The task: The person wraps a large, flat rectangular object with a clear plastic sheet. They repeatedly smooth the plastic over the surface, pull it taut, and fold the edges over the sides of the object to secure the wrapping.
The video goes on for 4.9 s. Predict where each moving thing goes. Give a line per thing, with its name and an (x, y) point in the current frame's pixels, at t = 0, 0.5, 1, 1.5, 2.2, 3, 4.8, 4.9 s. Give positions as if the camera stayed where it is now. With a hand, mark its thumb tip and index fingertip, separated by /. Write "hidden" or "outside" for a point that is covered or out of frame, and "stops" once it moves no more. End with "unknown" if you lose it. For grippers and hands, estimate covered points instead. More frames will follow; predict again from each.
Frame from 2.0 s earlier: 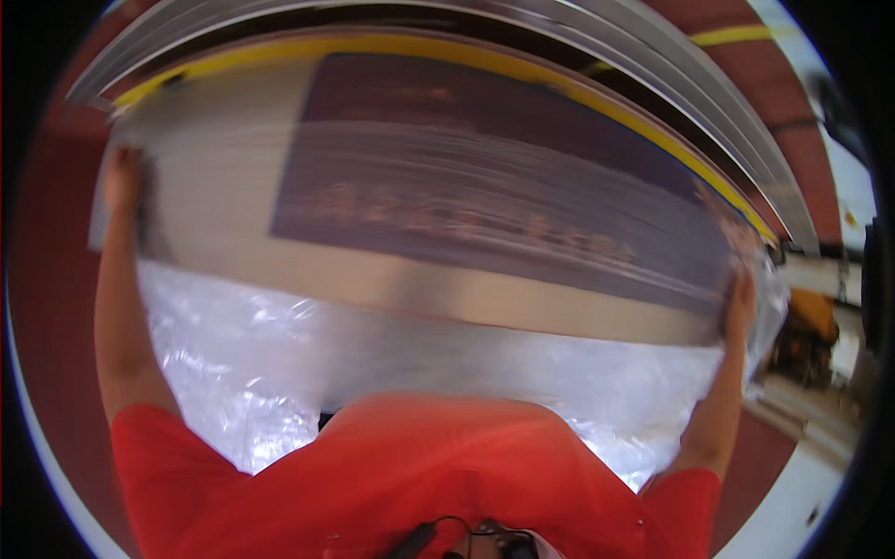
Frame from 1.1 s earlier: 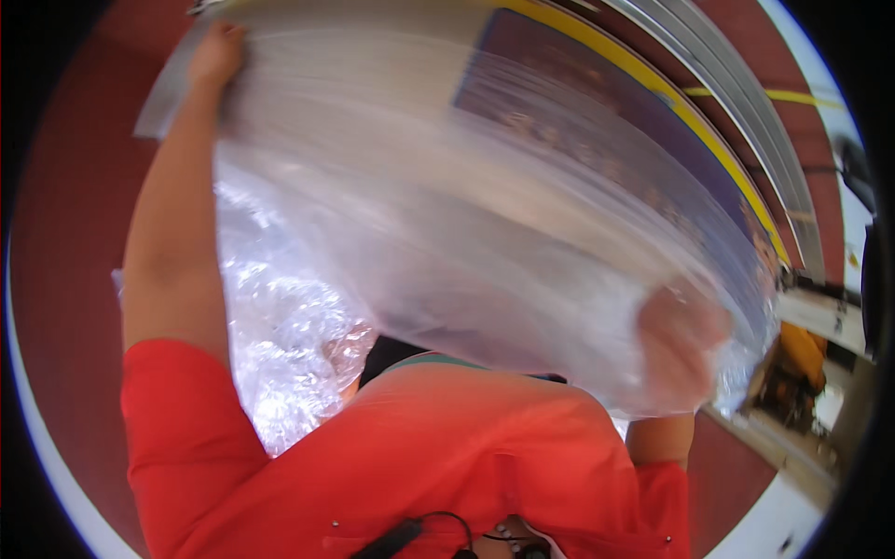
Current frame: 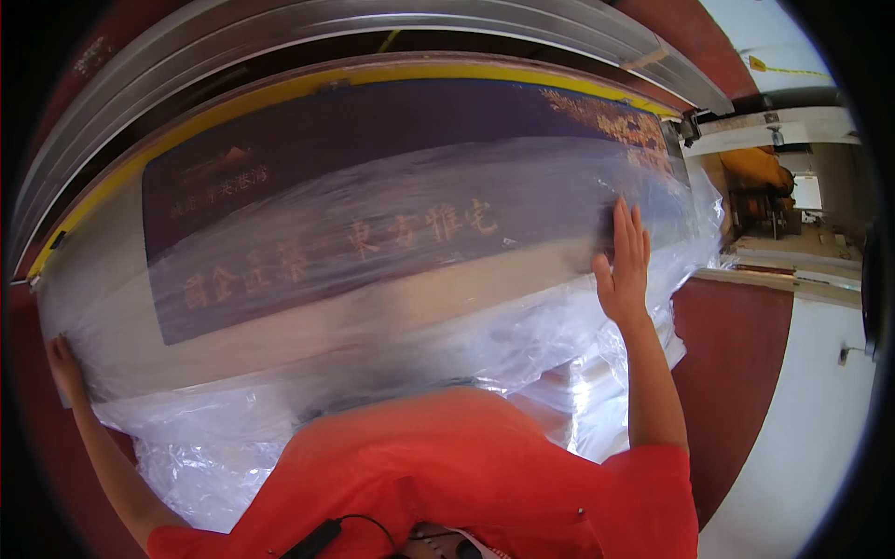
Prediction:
large clear plastic sheet: (399, 300) (409, 320) (377, 282) (358, 229) (349, 241) (447, 263) (280, 338) (266, 347)
left hand: (58, 337)/(58, 339) (53, 375)/(57, 369) (32, 337)/(32, 340) (46, 239)/(49, 252) (27, 259)/(36, 260) (202, 114)/(200, 109) (67, 273)/(64, 278) (64, 282)/(62, 287)
right hand: (597, 252)/(623, 209) (608, 187)/(614, 179) (630, 157)/(623, 164) (612, 81)/(615, 98) (598, 76)/(593, 88) (578, 116)/(572, 119) (625, 120)/(631, 105) (539, 102)/(536, 87)

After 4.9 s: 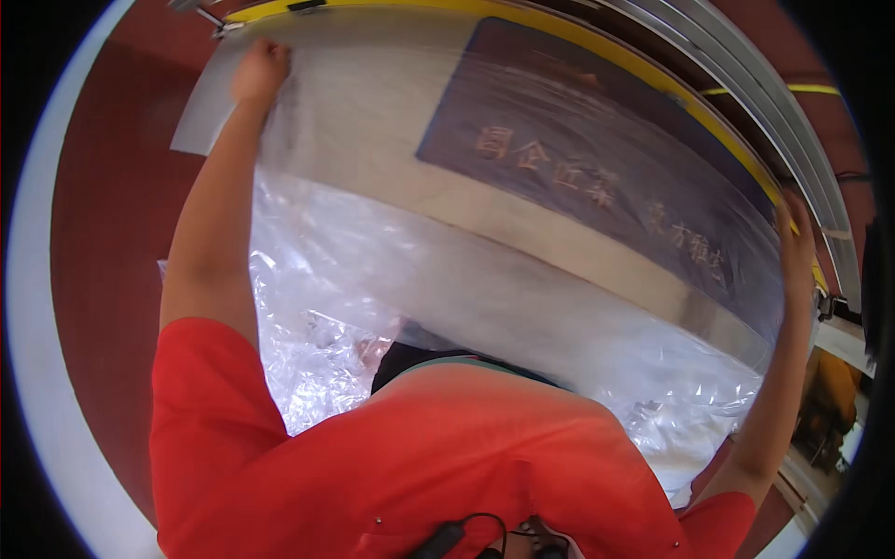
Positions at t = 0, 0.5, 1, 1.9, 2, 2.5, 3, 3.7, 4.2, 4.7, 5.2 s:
large clear plastic sheet: (496, 238) (491, 249) (592, 277) (592, 265) (537, 255) (621, 261) (597, 269) (611, 262) (605, 222) (601, 226) (605, 219)
left hand: (277, 51)/(267, 55) (286, 49)/(276, 50) (269, 52)/(263, 56) (254, 67)/(248, 74) (249, 68)/(242, 76) (239, 78)/(233, 84) (225, 88)/(220, 93) (170, 95)/(181, 101) (257, 14)/(244, 29) (260, 17)/(248, 30) (260, 3)/(270, 5)
right hand: (777, 210)/(774, 198) (448, 321)/(438, 309) (776, 379)/(780, 379) (747, 298)/(778, 289) (736, 286)/(772, 272) (796, 294)/(814, 280) (743, 271)/(779, 265) (780, 243)/(785, 247) (803, 225)/(800, 239) (811, 247)/(800, 248) (818, 223)/(812, 228)

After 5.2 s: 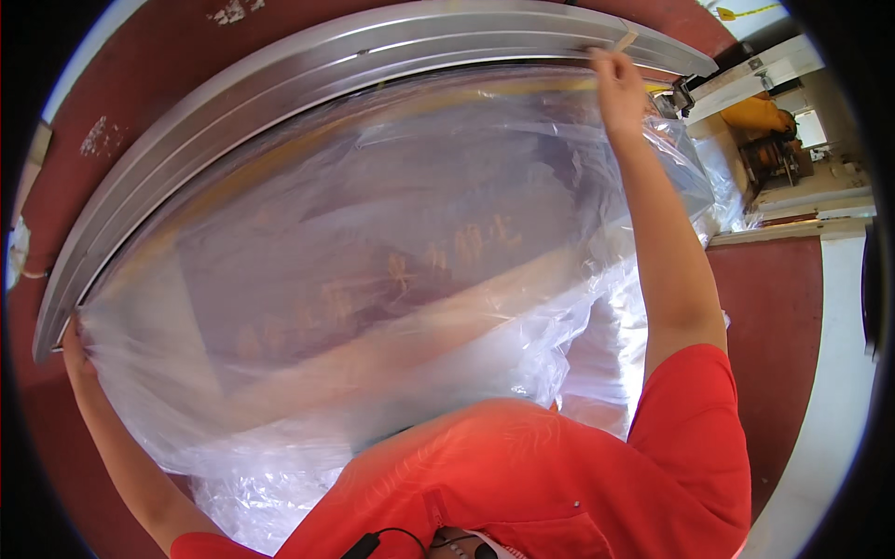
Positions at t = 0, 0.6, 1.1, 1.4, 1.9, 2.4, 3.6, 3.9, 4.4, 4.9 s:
large clear plastic sheet: (392, 279) (478, 321) (531, 289) (533, 292) (444, 317) (461, 245) (304, 362) (253, 394) (328, 417) (409, 328)
left hand: (70, 313)/(77, 306) (300, 204)/(286, 191) (475, 170)/(454, 169) (518, 157)/(497, 160) (103, 463)/(107, 451) (85, 341)/(76, 337) (95, 354)/(104, 352) (98, 341)/(109, 341) (94, 349)/(94, 348) (97, 367)/(100, 375)
right hand: (596, 54)/(596, 63) (425, 334)/(415, 262) (527, 323)/(541, 259) (530, 321)/(543, 266) (414, 267)/(410, 240) (805, 140)/(823, 128) (220, 405)/(187, 377) (211, 513)/(215, 506) (799, 201)/(790, 190) (675, 188)/(685, 161)

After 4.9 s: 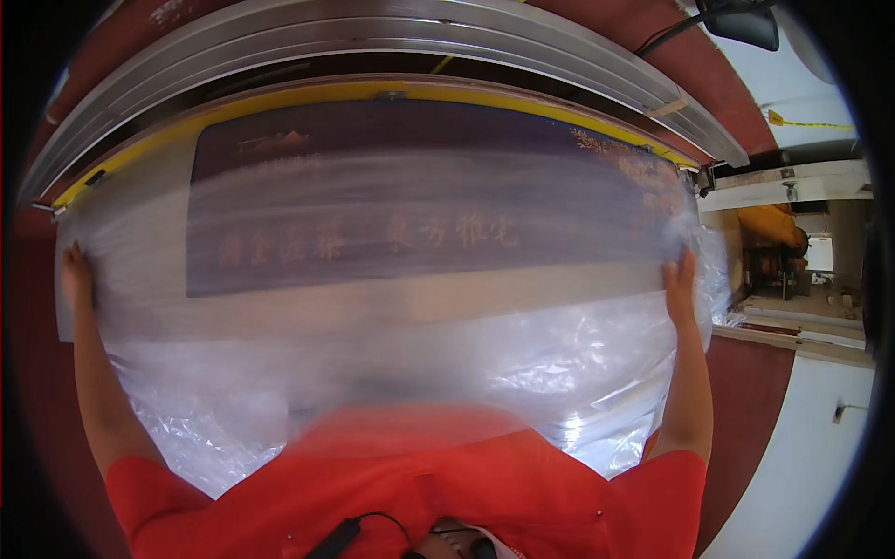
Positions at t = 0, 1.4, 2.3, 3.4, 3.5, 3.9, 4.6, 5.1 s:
large clear plastic sheet: (392, 300) (375, 296) (362, 249) (432, 301) (377, 303) (355, 327) (328, 260) (339, 237)
left hand: (75, 242)/(75, 252) (51, 254)/(57, 252) (86, 171)/(96, 173) (197, 232)/(185, 243) (126, 249)/(118, 262) (103, 284)/(100, 296) (79, 191)/(83, 193) (94, 162)/(98, 165)
right hand: (669, 260)/(686, 239) (603, 176)/(603, 182) (623, 125)/(615, 134) (549, 214)/(572, 181) (489, 246)/(512, 187) (545, 216)/(572, 191) (578, 135)/(578, 148) (583, 106)/(568, 113)

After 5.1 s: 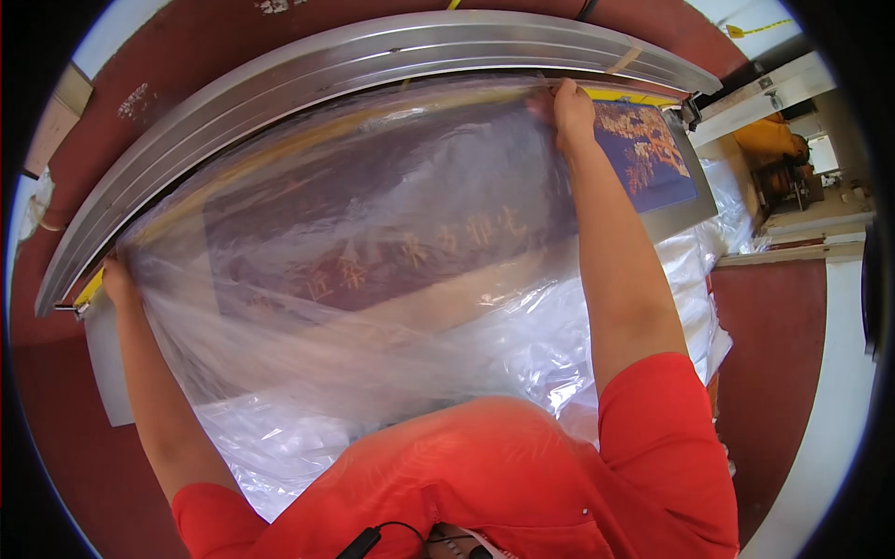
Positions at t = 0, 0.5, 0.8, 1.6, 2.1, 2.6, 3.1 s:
large clear plastic sheet: (364, 266) (364, 267) (339, 327) (411, 411) (456, 277) (504, 250) (498, 270)
left hand: (111, 251)/(115, 253) (113, 248)/(123, 244) (129, 413)/(136, 406) (94, 449)/(98, 440) (108, 302)/(103, 289) (116, 312)/(110, 312) (105, 342)/(90, 330)
right hand: (559, 79)/(547, 90) (556, 78)/(541, 89) (436, 148)/(433, 154) (593, 369)/(597, 361) (791, 253)/(809, 226) (706, 177)/(710, 172) (609, 301)/(618, 297)

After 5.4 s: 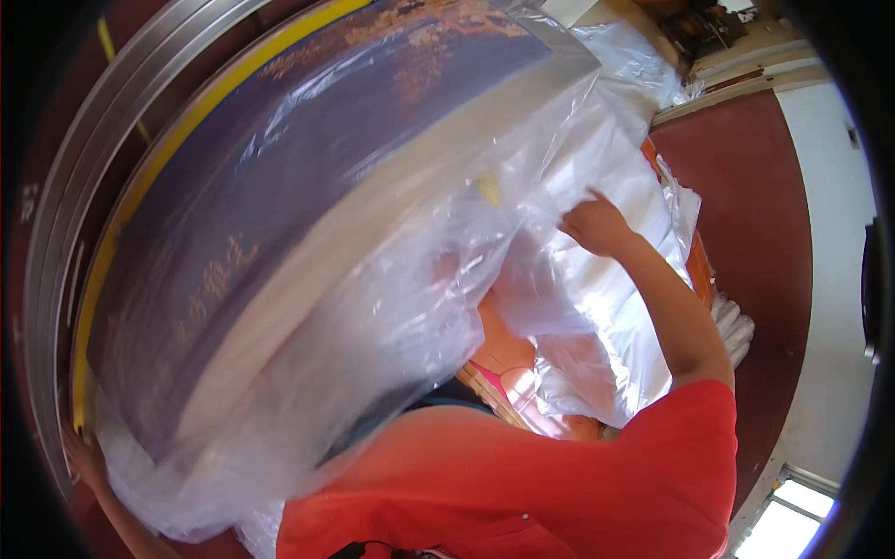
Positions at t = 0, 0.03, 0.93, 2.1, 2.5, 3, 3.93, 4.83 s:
large clear plastic sheet: (350, 286) (343, 299) (282, 369) (216, 414) (218, 406) (199, 417) (239, 387) (231, 384)
right hand: (569, 229)/(571, 228) (559, 233)/(559, 236) (753, 120)/(743, 99) (366, 124)/(353, 75) (387, 75)/(385, 38) (380, 75)/(373, 38) (302, 204)/(267, 151) (198, 146)/(212, 141)

